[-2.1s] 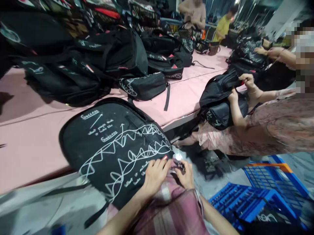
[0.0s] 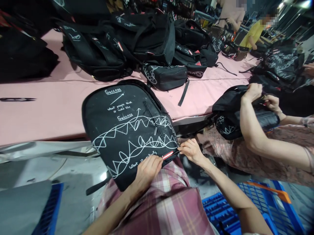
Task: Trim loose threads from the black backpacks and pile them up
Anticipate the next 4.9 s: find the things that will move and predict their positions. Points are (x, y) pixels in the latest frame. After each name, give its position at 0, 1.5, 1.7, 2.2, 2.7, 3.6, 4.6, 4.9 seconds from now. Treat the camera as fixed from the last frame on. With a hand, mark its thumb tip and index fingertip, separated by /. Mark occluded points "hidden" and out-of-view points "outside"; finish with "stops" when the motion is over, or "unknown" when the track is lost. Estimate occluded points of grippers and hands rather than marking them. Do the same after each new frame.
small black thread snips: (179, 151) (177, 150) (172, 152) (175, 151) (169, 156) (179, 148) (174, 150) (174, 150)
right hand: (180, 153)/(178, 150) (178, 153)/(175, 150) (175, 155)/(172, 153) (177, 153)/(176, 151) (171, 157)/(169, 154) (179, 149)/(178, 149) (173, 152)/(172, 150) (171, 152)/(172, 150)

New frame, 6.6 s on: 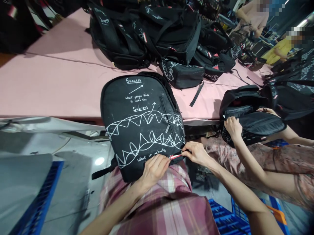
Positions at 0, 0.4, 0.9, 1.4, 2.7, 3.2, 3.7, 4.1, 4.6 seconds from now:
black backpack with white Success print: (143, 125) (143, 125) (143, 125) (142, 126) (143, 127) (143, 128) (146, 126) (153, 119) (153, 122)
small black thread snips: (183, 153) (180, 152) (181, 153) (181, 153) (173, 172) (186, 151) (168, 125) (191, 125) (188, 94)
left hand: (167, 162)/(169, 162) (167, 162)/(169, 162) (167, 163)/(168, 162) (166, 162)/(168, 162) (168, 156)/(168, 161) (111, 146)/(110, 158) unknown
right hand: (181, 153)/(183, 152) (178, 154)/(180, 153) (179, 153)/(181, 154) (180, 153)/(182, 153) (174, 168)/(170, 172) (183, 155)/(183, 151) (168, 129)/(164, 130) (184, 130)/(180, 132) (183, 104)/(183, 98)

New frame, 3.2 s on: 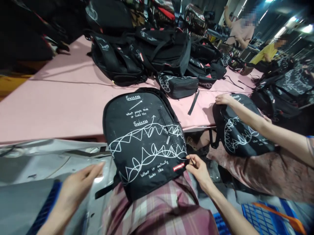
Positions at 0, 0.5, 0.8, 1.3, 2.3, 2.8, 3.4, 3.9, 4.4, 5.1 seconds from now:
black backpack with white Success print: (145, 142) (148, 139) (154, 132) (155, 134) (155, 134) (154, 131) (157, 129) (152, 142) (148, 145) (151, 143)
small black thread snips: (188, 162) (170, 137) (191, 134) (186, 105) (185, 108) (185, 108) (183, 109) (200, 109) (184, 119) (184, 145)
right hand: (186, 165)/(186, 161) (169, 140)/(166, 142) (185, 139)/(182, 141) (182, 114)/(181, 108) unknown

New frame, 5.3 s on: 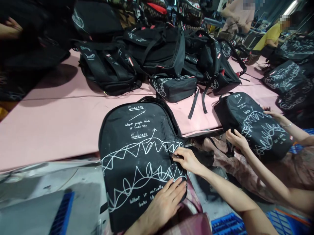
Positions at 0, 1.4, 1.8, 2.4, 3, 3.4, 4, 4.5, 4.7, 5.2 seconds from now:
black backpack with white Success print: (142, 162) (144, 161) (141, 166) (145, 164) (143, 164) (146, 165) (133, 168) (127, 172) (124, 174) (129, 172)
small black thread snips: (178, 157) (170, 114) (179, 114) (180, 113) (176, 109) (170, 107) (114, 142) (95, 148) (93, 152) (93, 152)
left hand: (180, 203)/(188, 190) (107, 131)/(108, 130) (92, 132)/(97, 131) (96, 129)/(99, 128) (88, 128)/(97, 127) (93, 153)/(98, 156) (93, 154)/(97, 154) (85, 157)/(94, 158) (73, 159)/(87, 159) (92, 157)/(98, 156)
right hand: (173, 158)/(172, 158) (169, 117)/(168, 116) (171, 118)/(178, 121) (172, 117)/(177, 118) (167, 113)/(170, 112) (165, 110)/(168, 108) (110, 145)/(110, 139) (92, 150)/(97, 144) (88, 153)/(97, 149) (89, 154)/(99, 151)

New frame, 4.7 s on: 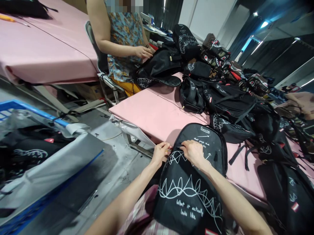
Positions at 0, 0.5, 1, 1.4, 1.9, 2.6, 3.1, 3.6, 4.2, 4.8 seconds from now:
black backpack with white Success print: (192, 178) (192, 178) (197, 178) (199, 172) (205, 176) (199, 176) (199, 183) (199, 180) (196, 181) (200, 183)
small black thread snips: (181, 147) (181, 147) (176, 147) (223, 147) (243, 206) (228, 212) (206, 153) (205, 161) (205, 161) (199, 150)
left hand: (171, 144)/(171, 147) (172, 148)/(173, 149) (170, 147)/(170, 150) (191, 127)/(187, 125) (174, 187)/(178, 197) (202, 149)/(201, 147) (208, 178)/(206, 176) (205, 171)/(205, 173) (191, 152)/(189, 153) (190, 152)/(189, 154)
right hand: (181, 147)/(182, 147) (182, 147)/(184, 149) (178, 149)/(179, 150) (223, 146)/(219, 149) (232, 199)/(235, 206) (219, 210)/(221, 218) (206, 155)/(203, 151) (205, 163)/(203, 162) (205, 163)/(204, 164) (201, 154)/(200, 150)

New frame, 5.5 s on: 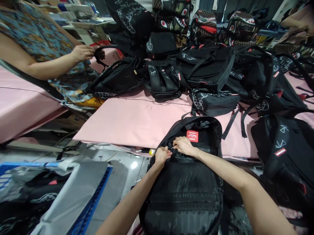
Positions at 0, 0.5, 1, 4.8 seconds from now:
black backpack with white Success print: (184, 176) (186, 172) (180, 164) (190, 175)
small black thread snips: (173, 146) (188, 152) (204, 158) (182, 216)
left hand: (169, 147)/(169, 150) (171, 141)/(175, 137) (199, 131)/(205, 128) (160, 154)/(159, 158)
right hand: (174, 148)/(174, 147) (188, 148)/(189, 140) (202, 159)/(200, 158) (186, 219)/(176, 219)

